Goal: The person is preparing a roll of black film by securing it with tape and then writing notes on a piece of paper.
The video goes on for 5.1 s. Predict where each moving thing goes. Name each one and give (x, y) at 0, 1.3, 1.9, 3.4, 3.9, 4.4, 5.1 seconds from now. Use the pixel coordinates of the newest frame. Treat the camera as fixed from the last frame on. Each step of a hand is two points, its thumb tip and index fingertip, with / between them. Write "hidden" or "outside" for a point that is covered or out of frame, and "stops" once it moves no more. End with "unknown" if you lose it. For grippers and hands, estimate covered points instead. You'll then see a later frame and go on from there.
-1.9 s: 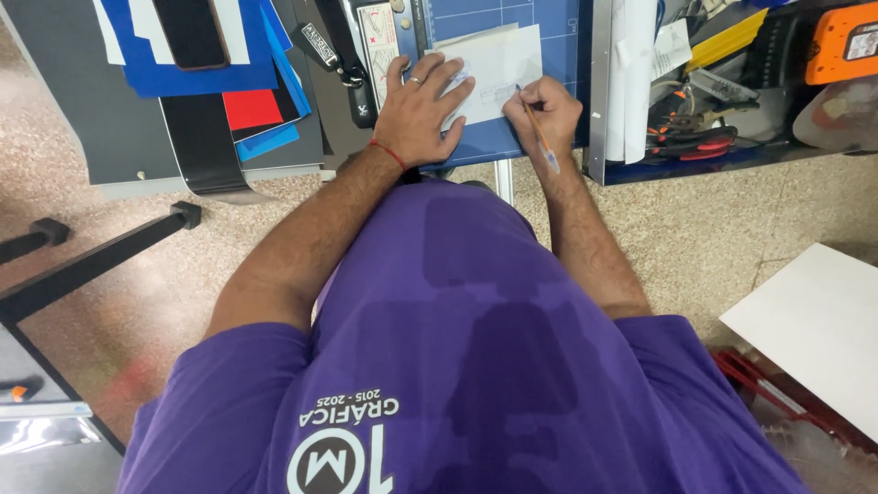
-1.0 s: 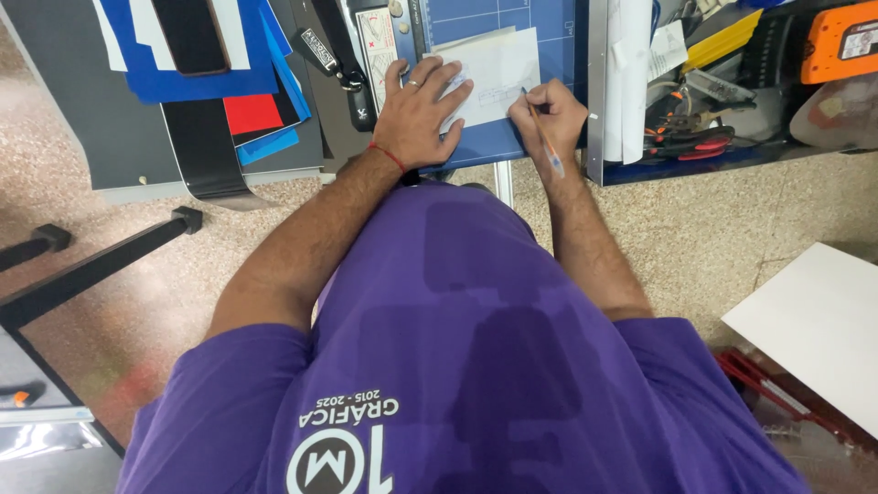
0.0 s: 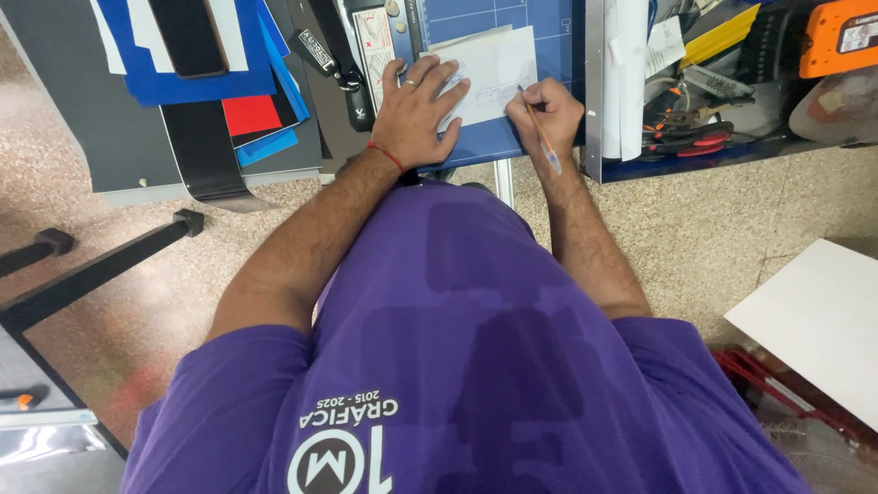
orange ballpoint pen: (539, 130) (539, 129) (538, 130) (513, 144) stops
right hand: (519, 97)/(532, 111) (522, 96)/(535, 111) (523, 98)/(539, 114) (481, 118)/(491, 113) (483, 113)/(493, 118) (485, 114)/(497, 124) (486, 112)/(500, 122)

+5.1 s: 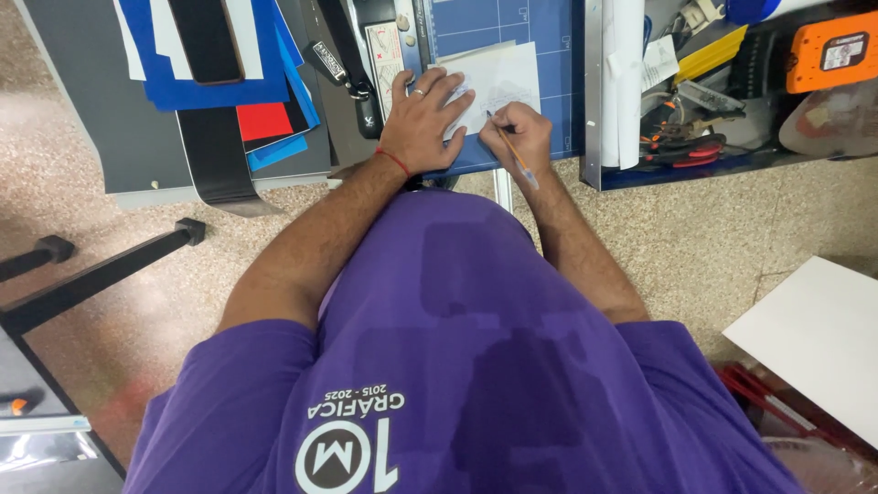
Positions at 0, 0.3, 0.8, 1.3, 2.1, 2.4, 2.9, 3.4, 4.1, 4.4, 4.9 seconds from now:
orange ballpoint pen: (513, 150) (514, 150) (515, 147) (514, 147) (525, 145) (525, 144) (527, 143) (526, 144) (535, 143) stops
right hand: (489, 122)/(502, 131) (490, 121)/(507, 133) (493, 118)/(508, 130) (495, 118)/(511, 131) (499, 120)/(515, 131) (500, 118)/(514, 130) (504, 117)/(516, 129) (506, 117)/(519, 129) (511, 115)/(520, 125) stops

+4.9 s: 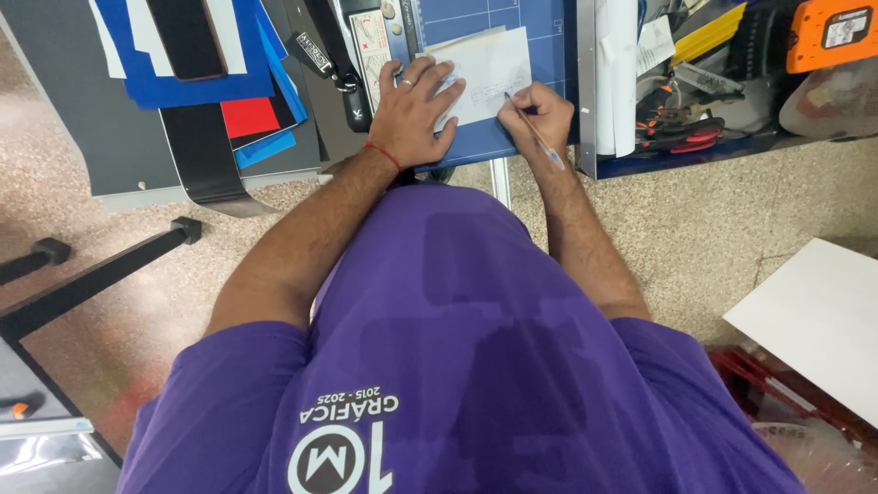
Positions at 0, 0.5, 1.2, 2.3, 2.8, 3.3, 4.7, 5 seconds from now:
orange ballpoint pen: (535, 130) (532, 131) (536, 133) (536, 131) (534, 133) (533, 131) (543, 172) (548, 188)
right hand: (509, 103)/(519, 114) (508, 104)/(522, 115) (514, 103)/(527, 114) (515, 102)/(530, 115) (517, 102)/(530, 115) (518, 101)/(528, 115) (516, 133)/(523, 141) (510, 158)/(514, 155)

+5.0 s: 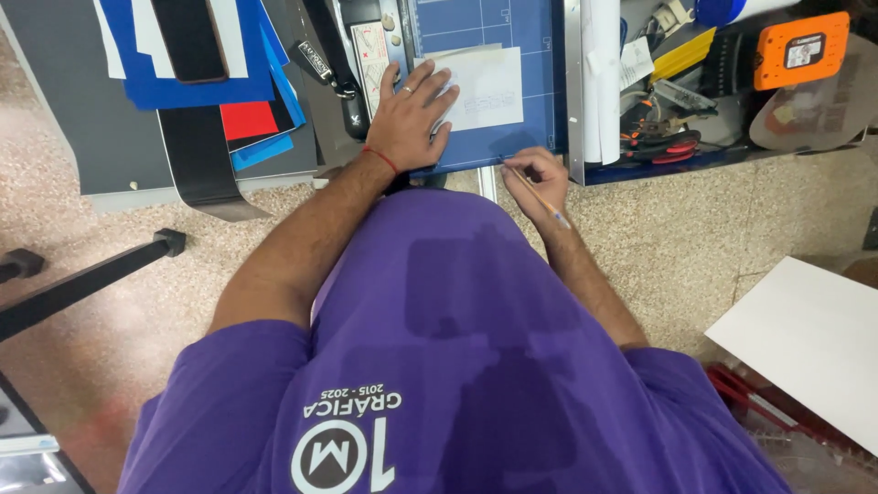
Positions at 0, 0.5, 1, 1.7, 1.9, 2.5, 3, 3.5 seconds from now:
orange ballpoint pen: (538, 196) (532, 155) (518, 122) (515, 124) (514, 125) (513, 125) (520, 139) (503, 153)
right hand: (501, 167)/(505, 164) (486, 141)/(491, 142) (478, 118)/(482, 118) (477, 121)/(481, 121) (475, 119)/(482, 121) (475, 119)/(482, 120) (483, 125)/(492, 125) (473, 131)/(483, 140)

